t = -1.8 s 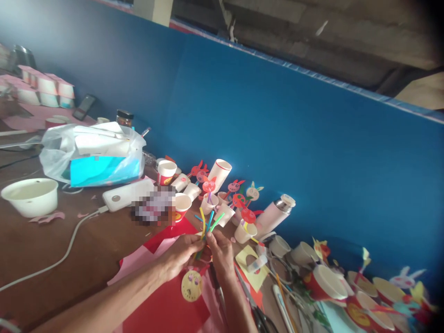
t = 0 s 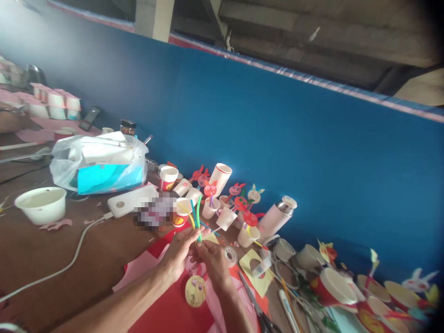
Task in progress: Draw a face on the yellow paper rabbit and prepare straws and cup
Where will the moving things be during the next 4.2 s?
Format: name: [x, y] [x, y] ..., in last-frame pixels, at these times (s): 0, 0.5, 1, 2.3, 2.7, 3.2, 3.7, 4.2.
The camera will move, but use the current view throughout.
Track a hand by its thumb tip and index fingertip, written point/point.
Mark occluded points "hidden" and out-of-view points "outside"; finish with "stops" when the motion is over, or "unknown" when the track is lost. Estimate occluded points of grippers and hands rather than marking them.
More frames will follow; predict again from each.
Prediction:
bundle of colored straws: [197, 224] [197, 224] [194, 224] [196, 226] [197, 226] [213, 228] [202, 332] [194, 320]
left hand: [205, 229]/[204, 230] [206, 231]/[204, 229] [201, 226]/[202, 226] [203, 229]/[203, 231] [204, 229]/[204, 230] [211, 240]/[213, 238] [226, 316]/outside [218, 327]/outside
right hand: [197, 239]/[189, 253] [197, 240]/[189, 256] [201, 240]/[192, 251] [199, 243]/[191, 258] [197, 243]/[193, 258] [215, 245]/[213, 260] outside [222, 318]/[224, 324]

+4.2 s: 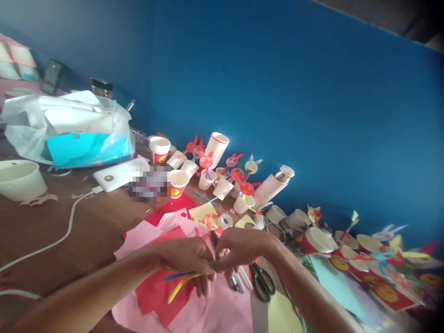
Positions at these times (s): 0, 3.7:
bundle of colored straws: [193, 275] [196, 233]
left hand: [215, 279]/[211, 288] [207, 226]/[208, 240]
right hand: [218, 272]/[220, 276] [238, 236]/[231, 243]

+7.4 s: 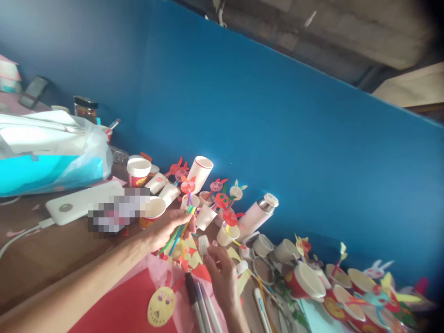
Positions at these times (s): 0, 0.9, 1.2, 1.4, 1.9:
bundle of colored straws: [180, 229] [184, 242] [184, 241] [185, 241] [188, 243]
roll of clear tape: [204, 247] [215, 240] [216, 241] [214, 244] [214, 250]
left hand: [195, 216]/[194, 224] [203, 227]/[199, 239] [202, 226]/[196, 238] [202, 228]/[197, 237] [207, 235]/[203, 241]
right hand: [206, 254]/[201, 255] [220, 253]/[216, 247] [223, 252]/[219, 247] [223, 253]/[219, 246] [224, 262]/[215, 257]

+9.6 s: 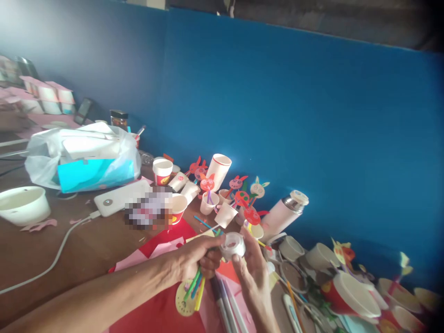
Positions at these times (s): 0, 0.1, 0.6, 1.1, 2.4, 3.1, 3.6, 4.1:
bundle of colored straws: hidden [201, 272] [201, 274] [202, 274] [218, 252] [215, 249] [213, 239] [213, 235]
roll of clear tape: [232, 245] [233, 246] [229, 247] [230, 250] [232, 262] [230, 265] [232, 257] [232, 252]
right hand: [234, 253]/[240, 229] [232, 254]/[237, 230] [235, 252]/[235, 234] [242, 249]/[233, 238] [237, 267]/[237, 261] [236, 275]/[237, 270] [246, 264]/[236, 254] [232, 262]/[228, 250]

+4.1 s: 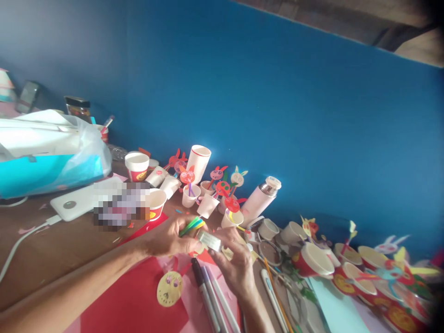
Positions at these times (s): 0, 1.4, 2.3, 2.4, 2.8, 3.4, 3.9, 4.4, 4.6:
roll of clear tape: [210, 240] [203, 249] [203, 250] [203, 249] [202, 249] [203, 248] [202, 248] [202, 247] [206, 242]
left hand: [202, 245]/[204, 238] [200, 244]/[202, 243] [194, 245]/[199, 245] [192, 244]/[199, 244] [195, 247]/[196, 247] [194, 245]/[197, 244] [196, 243]/[197, 244] [193, 244]/[194, 243] [195, 243]/[195, 240]
right hand: [210, 249]/[206, 239] [203, 250]/[196, 238] [202, 251]/[197, 239] [202, 251]/[197, 239] [201, 253]/[196, 241] [202, 253]/[196, 241] [203, 253]/[197, 241] [203, 252]/[197, 240] [207, 249]/[202, 237]

